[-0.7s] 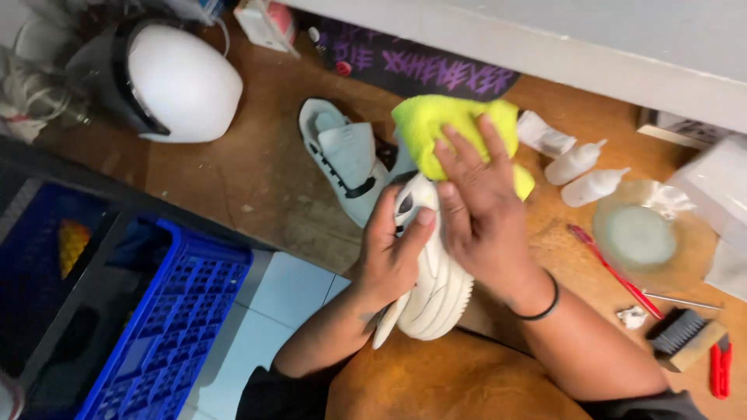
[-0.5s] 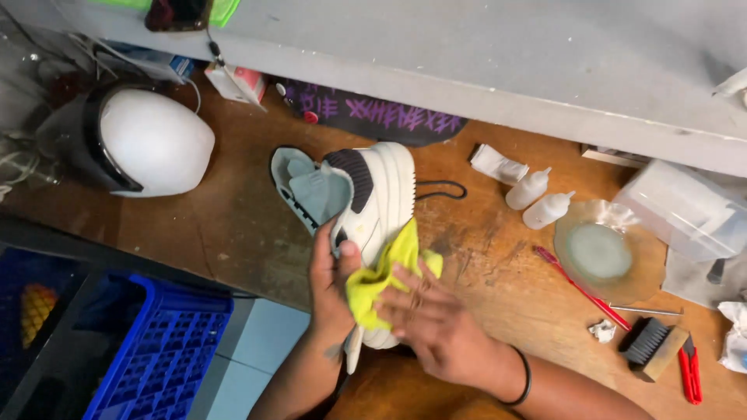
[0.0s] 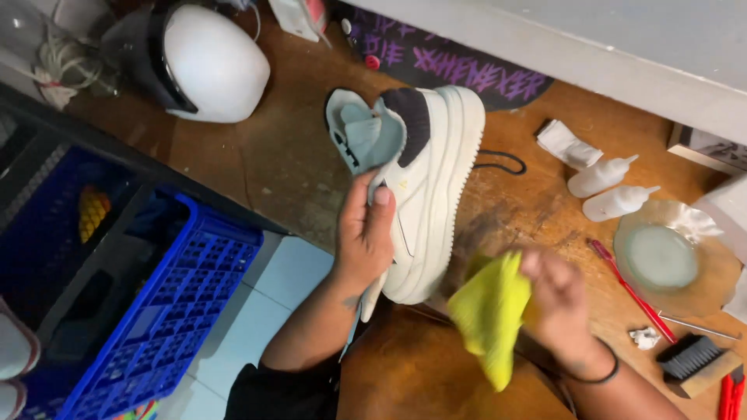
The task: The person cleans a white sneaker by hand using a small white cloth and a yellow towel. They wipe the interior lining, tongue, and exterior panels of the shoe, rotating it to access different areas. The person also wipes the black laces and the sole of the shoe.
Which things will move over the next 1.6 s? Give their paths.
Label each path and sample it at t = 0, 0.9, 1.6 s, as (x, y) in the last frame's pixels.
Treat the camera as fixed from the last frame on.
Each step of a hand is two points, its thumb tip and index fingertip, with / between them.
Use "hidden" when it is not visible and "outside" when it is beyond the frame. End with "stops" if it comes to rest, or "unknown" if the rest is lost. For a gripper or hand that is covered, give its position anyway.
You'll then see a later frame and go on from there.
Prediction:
white sneaker with black laces: (418, 192) (302, 210) (283, 183)
yellow towel: (493, 313) (310, 158) (325, 163)
white sneaker with black laces: (355, 131) (355, 131) (386, 173)
left hand: (382, 197)/(392, 168) (275, 153)/(270, 152) (261, 251)/(273, 192)
right hand: (518, 271)/(495, 265) (381, 118)/(373, 94) (420, 157)/(415, 131)

